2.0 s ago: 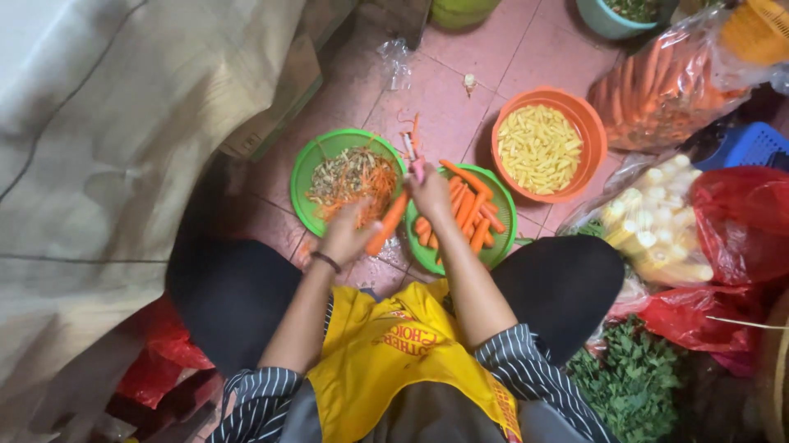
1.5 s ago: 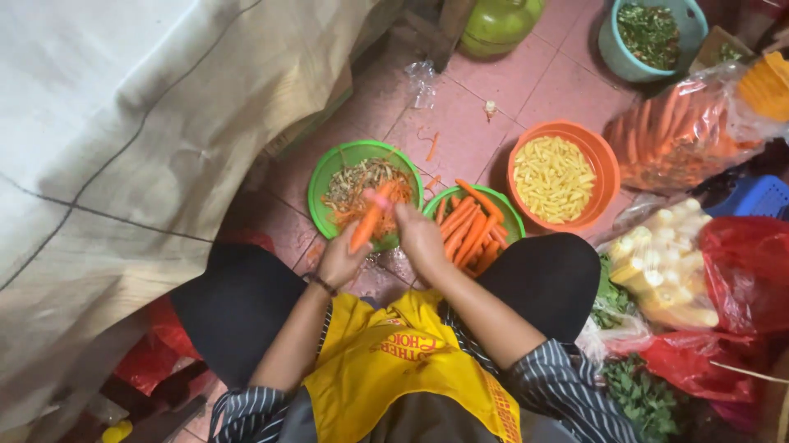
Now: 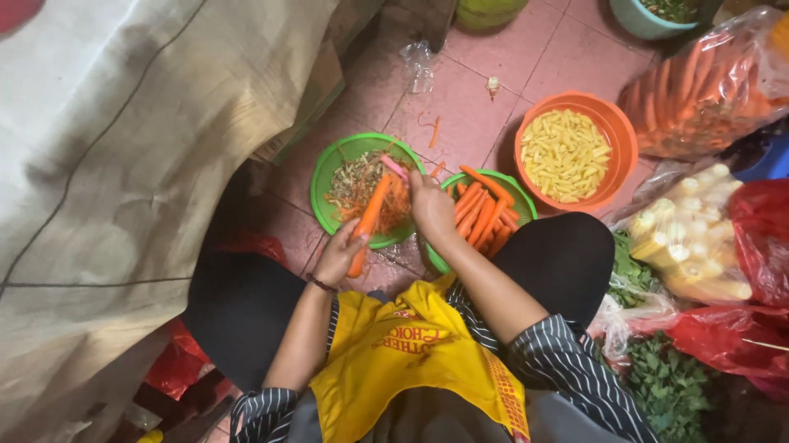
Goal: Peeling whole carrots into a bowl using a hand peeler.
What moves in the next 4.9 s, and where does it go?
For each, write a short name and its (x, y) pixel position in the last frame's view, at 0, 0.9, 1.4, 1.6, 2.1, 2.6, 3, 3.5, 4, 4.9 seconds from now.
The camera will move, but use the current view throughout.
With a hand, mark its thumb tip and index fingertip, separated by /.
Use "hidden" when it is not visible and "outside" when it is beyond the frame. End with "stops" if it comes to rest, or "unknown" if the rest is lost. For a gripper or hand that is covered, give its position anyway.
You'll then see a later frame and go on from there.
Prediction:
large orange carrot: (369, 224) (368, 225) (365, 227) (352, 218) (351, 215) (357, 215) (359, 217) (363, 220) (364, 226) (357, 217)
pink hand peeler: (396, 167) (392, 168) (398, 166) (356, 224) (355, 217) (366, 196) (363, 216) (370, 202) (372, 195) (362, 204)
left hand: (366, 236)/(365, 218) (360, 237)/(365, 220) (356, 237)/(361, 219) (345, 224)/(354, 210) (343, 228)/(342, 204) (355, 233)/(347, 205) (352, 228)/(358, 216) (351, 230)/(356, 214) (363, 246)/(359, 217) (350, 229)/(355, 212)
right hand: (409, 187)/(409, 179) (408, 190)/(407, 186) (413, 189)/(414, 182) (387, 230)/(385, 224) (384, 224)/(383, 218) (389, 213)/(387, 206) (388, 224)/(385, 214) (393, 217)/(392, 210) (397, 214)/(395, 208) (382, 215)/(384, 209)

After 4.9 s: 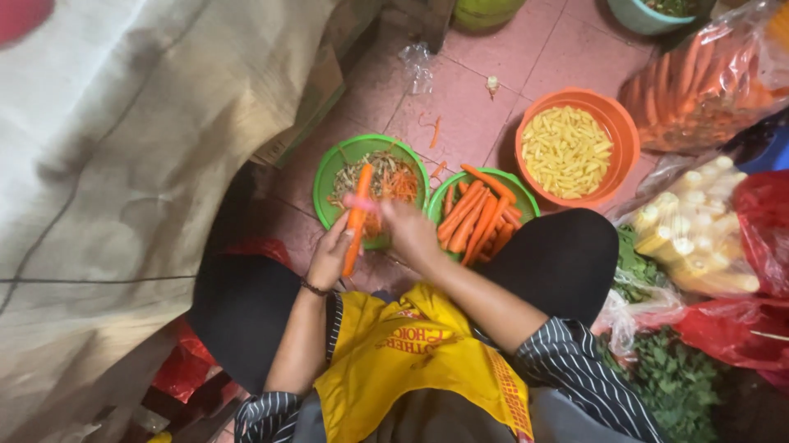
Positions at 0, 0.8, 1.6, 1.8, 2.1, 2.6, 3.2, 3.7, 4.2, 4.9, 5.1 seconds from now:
large orange carrot: (357, 218) (358, 224) (363, 228) (354, 220) (355, 228) (367, 246) (330, 235) (361, 243) (355, 242) (344, 236) (362, 246)
pink hand peeler: (361, 204) (385, 179) (389, 174) (354, 227) (387, 183) (401, 191) (353, 221) (379, 186) (376, 189) (352, 233) (384, 175)
left hand: (350, 230)/(355, 213) (348, 231)/(355, 207) (354, 231)/(365, 219) (340, 226)/(350, 211) (342, 229)/(358, 219) (354, 241)/(369, 233) (296, 202)/(317, 195) (347, 199)/(365, 192) (340, 197)/(354, 188) (324, 192)/(335, 187) (357, 198)/(369, 193)
right hand: (381, 215)/(384, 209) (394, 204)/(403, 198) (403, 193)/(408, 189) (370, 237)/(380, 233) (397, 200)/(404, 196) (404, 175)/(394, 192) (369, 240)/(367, 243) (394, 202)/(401, 201) (395, 204)/(399, 202) (367, 246)/(374, 241) (394, 194)/(403, 193)

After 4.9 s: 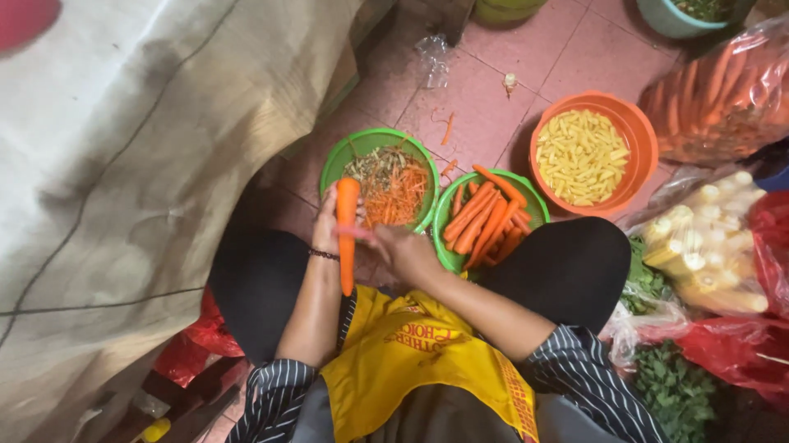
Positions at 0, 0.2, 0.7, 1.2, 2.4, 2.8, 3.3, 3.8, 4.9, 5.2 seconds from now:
large orange carrot: (346, 233) (364, 244) (357, 242) (353, 239) (344, 238) (355, 245) (351, 243) (355, 244) (350, 247) (342, 240)
pink hand peeler: (355, 233) (390, 174) (381, 182) (375, 181) (371, 191) (393, 176) (390, 172) (390, 177) (385, 177) (361, 200)
left hand: (328, 188)/(340, 182) (361, 196)/(373, 191) (350, 197)/(361, 188) (346, 194)/(356, 185) (333, 189)/(355, 186) (353, 198)/(365, 189) (351, 196)/(362, 189) (356, 196)/(369, 190) (345, 196)/(366, 194) (335, 191)/(349, 189)
right hand: (369, 247)/(377, 241) (399, 193)/(409, 193) (388, 201)/(398, 202) (384, 201)/(394, 201) (394, 206)/(401, 206) (398, 190)/(404, 187) (404, 190)/(408, 183) (403, 195)/(404, 187) (400, 199)/(403, 195) (377, 209)/(383, 206)

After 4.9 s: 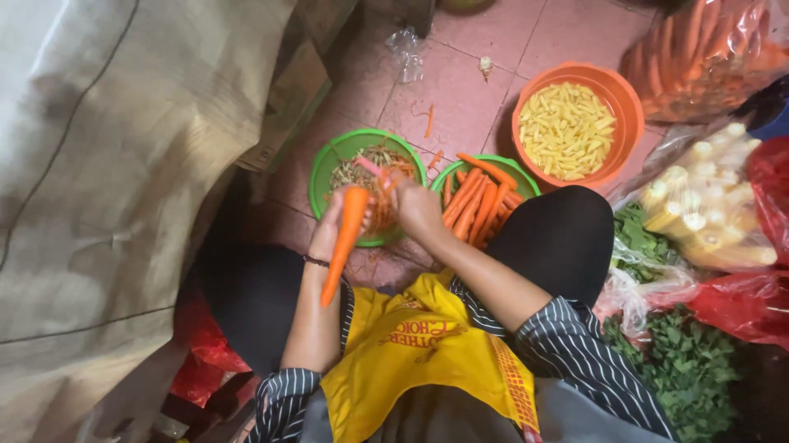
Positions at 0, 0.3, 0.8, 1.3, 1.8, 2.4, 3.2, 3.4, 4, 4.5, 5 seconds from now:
pink hand peeler: (372, 170) (350, 195) (357, 184) (353, 191) (354, 191) (370, 165) (345, 220) (355, 195) (356, 173) (358, 175) (352, 185)
left hand: (335, 193)/(356, 188) (325, 188)/(339, 185) (336, 188)/(348, 180) (338, 189)/(351, 182) (330, 189)/(351, 191) (340, 193)/(354, 185) (318, 188)/(330, 183) (336, 190)/(346, 184) (335, 191)/(349, 187) (336, 188)/(352, 186) (334, 194)/(351, 192)
right hand: (390, 191)/(393, 186) (367, 203)/(373, 199) (377, 199)/(383, 196) (373, 206)/(382, 204) (377, 208)/(384, 206) (388, 188)/(394, 185) (373, 226)/(385, 223) (376, 206)/(385, 204) (377, 192)/(381, 187) (376, 193)/(387, 193) (369, 203)/(383, 201)

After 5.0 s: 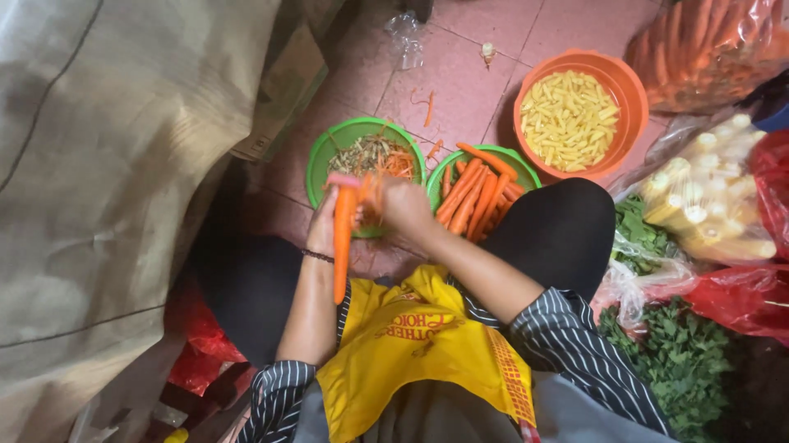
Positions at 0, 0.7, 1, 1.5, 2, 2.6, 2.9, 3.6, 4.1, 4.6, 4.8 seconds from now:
large orange carrot: (343, 240) (339, 235) (346, 238) (342, 234) (351, 222) (348, 189) (342, 196) (356, 202) (354, 205) (349, 209) (342, 206)
pink hand peeler: (346, 181) (359, 167) (361, 163) (356, 171) (375, 160) (352, 180) (346, 194) (378, 149) (383, 148) (379, 154) (350, 191)
left hand: (329, 190)/(346, 187) (327, 187)/(349, 184) (336, 187)/(349, 182) (326, 186)/(338, 181) (342, 192)/(357, 191) (334, 205)/(341, 186) (335, 207)/(346, 190) (343, 206)/(351, 215) (345, 208)/(359, 204) (339, 208)/(356, 203) (329, 202)/(350, 204)
right hand: (364, 199)/(378, 196) (380, 185)/(400, 191) (383, 180)/(394, 182) (377, 191)/(382, 188) (372, 184)/(375, 185) (378, 194)/(383, 195) (373, 197)/(384, 199) (389, 169)/(401, 182) (388, 162)/(396, 160) (385, 171)/(396, 176) (367, 198)/(379, 198)

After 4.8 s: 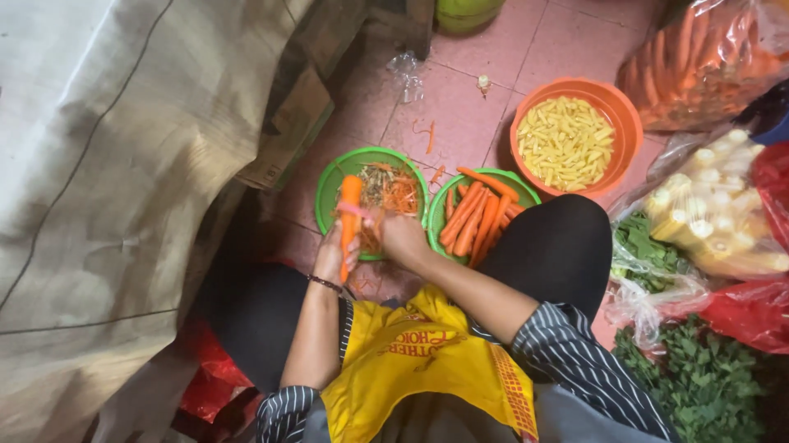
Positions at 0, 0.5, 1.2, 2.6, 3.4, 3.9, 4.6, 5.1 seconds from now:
large orange carrot: (348, 224) (371, 243) (357, 236) (349, 222) (516, 206) (502, 196) stops
pink hand peeler: (355, 210) (384, 180) (361, 186) (363, 227) (495, 195) (463, 208) (447, 186) (467, 176)
left hand: (335, 221)/(356, 223) (366, 231)/(380, 235) (351, 225)/(364, 219) (353, 215)/(361, 218) (369, 193)/(347, 184) (360, 201)/(347, 179) (373, 200)/(362, 186) (365, 200)/(362, 193)
right hand: (372, 216)/(384, 216) (372, 192)/(379, 198) (392, 204)/(397, 207) (364, 250)/(368, 234) (493, 216)/(502, 213) (461, 224)/(480, 217) (448, 207)/(458, 175) (456, 176)/(462, 175)

